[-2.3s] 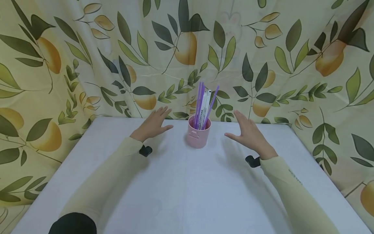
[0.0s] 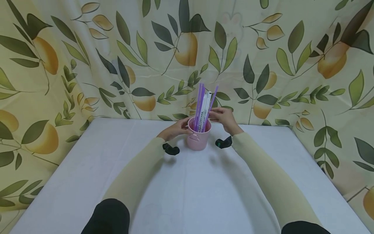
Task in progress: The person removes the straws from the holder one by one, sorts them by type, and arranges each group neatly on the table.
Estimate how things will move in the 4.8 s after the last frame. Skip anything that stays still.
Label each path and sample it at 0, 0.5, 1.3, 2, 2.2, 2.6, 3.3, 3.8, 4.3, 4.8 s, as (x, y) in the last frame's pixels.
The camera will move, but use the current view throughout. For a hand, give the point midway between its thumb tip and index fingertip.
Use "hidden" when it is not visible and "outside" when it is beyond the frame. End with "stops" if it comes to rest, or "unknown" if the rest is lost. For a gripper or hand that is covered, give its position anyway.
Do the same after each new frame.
purple straw: (209, 111) (215, 106) (243, 100) (231, 141) (230, 148) (224, 159) (227, 172) (227, 173) stops
right hand: (216, 111) (222, 106) (251, 96) (237, 134) (235, 141) (230, 150) (231, 161) (232, 161) (230, 142) (226, 129)

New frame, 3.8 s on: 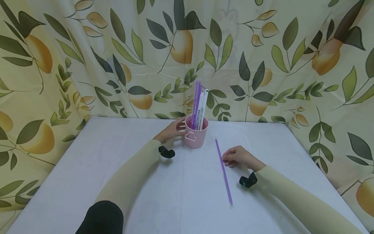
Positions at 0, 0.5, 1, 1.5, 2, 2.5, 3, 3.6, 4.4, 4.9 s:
right hand: (229, 158) (227, 139) (222, 126) (216, 110) (206, 107) (207, 107) (213, 105) (212, 107) stops

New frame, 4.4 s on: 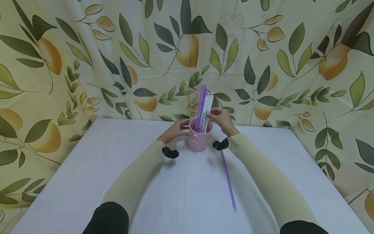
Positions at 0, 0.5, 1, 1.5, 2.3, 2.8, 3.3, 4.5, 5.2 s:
white paper-wrapped straw: (209, 114) (209, 115) (212, 113) (218, 110) (231, 103) (242, 102) (251, 119) (255, 158) (255, 169)
right hand: (214, 112) (215, 112) (218, 110) (224, 106) (238, 97) (250, 96) (257, 111) (257, 148) (257, 158)

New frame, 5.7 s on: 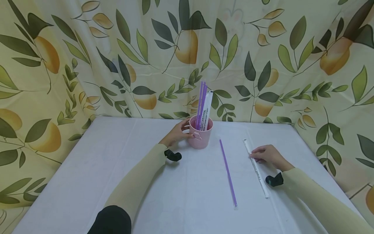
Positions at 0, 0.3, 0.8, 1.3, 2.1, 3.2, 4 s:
right hand: (257, 156) (258, 153) (259, 138) (252, 119) (237, 104) (217, 109) (215, 108)

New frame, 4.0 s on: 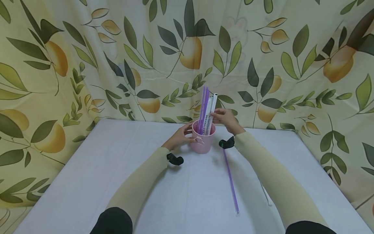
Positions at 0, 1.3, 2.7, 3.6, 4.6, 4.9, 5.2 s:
white paper-wrapped straw: (212, 116) (222, 102) (261, 126) (273, 161) (271, 172) (270, 173) (269, 174)
right hand: (218, 113) (228, 94) (262, 114) (270, 147) (266, 159) stops

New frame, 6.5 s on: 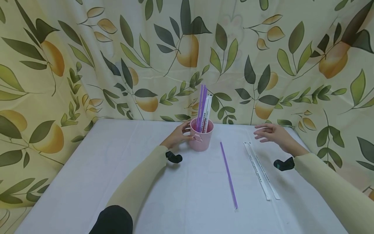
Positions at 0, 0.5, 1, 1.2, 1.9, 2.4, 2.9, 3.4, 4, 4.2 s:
purple straw: hidden hidden (200, 110) (200, 110) (200, 110) (198, 110) (192, 109) (191, 109) (194, 107) (196, 104)
right hand: (261, 130) (243, 115) (220, 112) (216, 111) (209, 111) (205, 111) (199, 115) (193, 115) (197, 110) (198, 108)

